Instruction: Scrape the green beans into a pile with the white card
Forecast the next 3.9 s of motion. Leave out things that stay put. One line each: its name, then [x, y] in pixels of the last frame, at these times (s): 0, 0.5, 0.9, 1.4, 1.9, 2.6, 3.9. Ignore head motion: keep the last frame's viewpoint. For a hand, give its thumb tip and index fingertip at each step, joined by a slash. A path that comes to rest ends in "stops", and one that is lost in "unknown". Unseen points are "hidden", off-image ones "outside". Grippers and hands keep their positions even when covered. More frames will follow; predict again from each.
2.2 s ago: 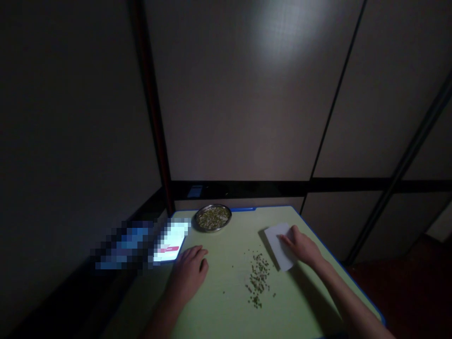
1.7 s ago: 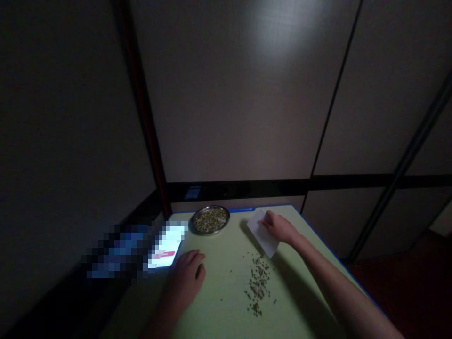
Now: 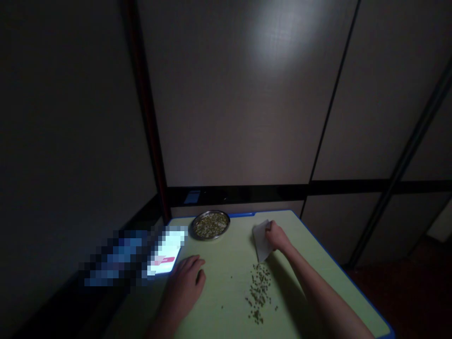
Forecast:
white card: [262, 241] [261, 243] [270, 247] [281, 252] [282, 256] [281, 257] [295, 268]

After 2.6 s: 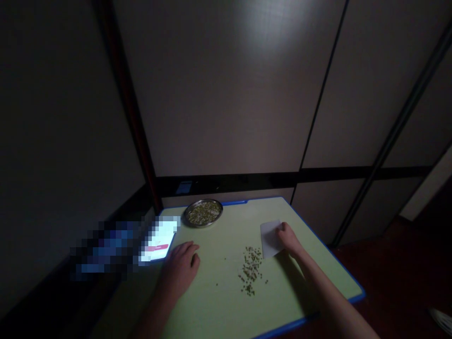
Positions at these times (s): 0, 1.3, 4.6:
white card: [271, 239] [284, 247] [273, 282]
right hand: [276, 229]/[276, 228] [292, 235]/[288, 231] [296, 289]/[282, 294]

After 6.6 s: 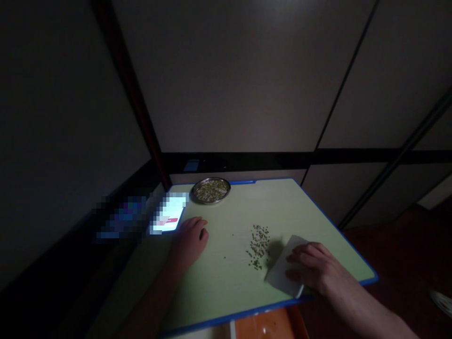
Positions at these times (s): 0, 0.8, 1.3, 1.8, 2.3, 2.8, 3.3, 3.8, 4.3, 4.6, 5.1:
white card: [285, 267] [278, 260] [272, 252] [276, 244] [272, 255] [266, 259] [280, 251] [279, 255] [278, 250] [278, 253] [273, 250]
right hand: [293, 283]/[286, 281] [282, 275]/[278, 277] [277, 269]/[272, 268] [279, 261]/[271, 259] [273, 271]/[273, 273] [270, 271]/[268, 273] [288, 261]/[277, 257] [282, 268]/[277, 265] [282, 263]/[278, 258] [282, 263]/[276, 261] [274, 262]/[271, 260]

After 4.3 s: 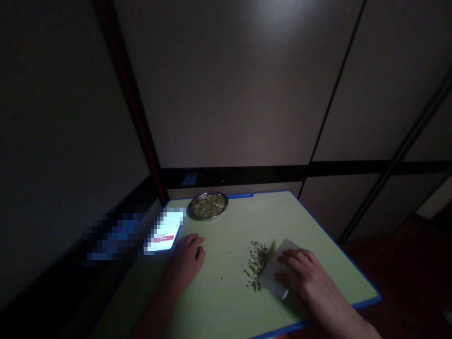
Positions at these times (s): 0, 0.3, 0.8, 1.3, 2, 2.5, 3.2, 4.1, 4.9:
white card: [277, 269] [276, 272] [272, 269] [267, 271] [273, 271] [271, 275] [281, 269] [280, 274] [275, 286]
right hand: [281, 283]/[276, 278] [281, 284]/[275, 281] [272, 283]/[270, 280] [270, 285]/[266, 282] [277, 283]/[276, 284] [276, 285]/[272, 285] [290, 275]/[280, 275] [291, 280]/[280, 277] [283, 296]/[282, 298]

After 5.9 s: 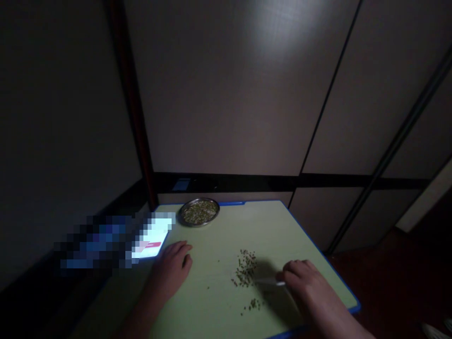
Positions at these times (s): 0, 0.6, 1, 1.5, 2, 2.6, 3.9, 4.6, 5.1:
white card: [270, 282] [275, 282] [261, 287] [250, 297] [247, 304] [249, 319] [260, 291] [277, 259] [257, 245]
loose green beans: [245, 271] [244, 273] [242, 271] [244, 257] [246, 256] [245, 261] [238, 267] [243, 270] [243, 270]
right hand: [286, 285]/[278, 286] [281, 272]/[275, 265] [265, 276]/[262, 270] [251, 284]/[247, 277] [245, 292]/[240, 284] [245, 305]/[238, 298] [258, 279]/[251, 268] [277, 241]/[278, 236] [258, 232]/[258, 228]

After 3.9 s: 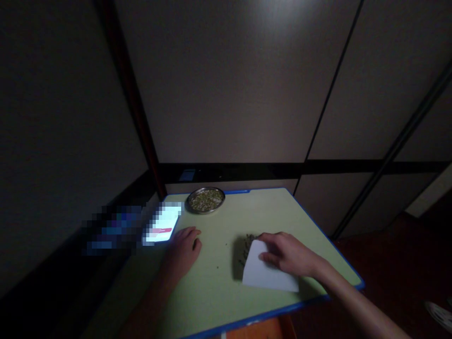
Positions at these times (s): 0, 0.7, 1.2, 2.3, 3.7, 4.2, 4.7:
white card: [267, 269] [283, 242] [263, 229] [255, 236] [257, 220] [275, 238] hidden
right hand: [265, 259]/[258, 250] [283, 225]/[284, 221] [264, 217]/[264, 213] [254, 225]/[254, 222] [271, 221]/[263, 219] [284, 243]/[275, 247] unknown

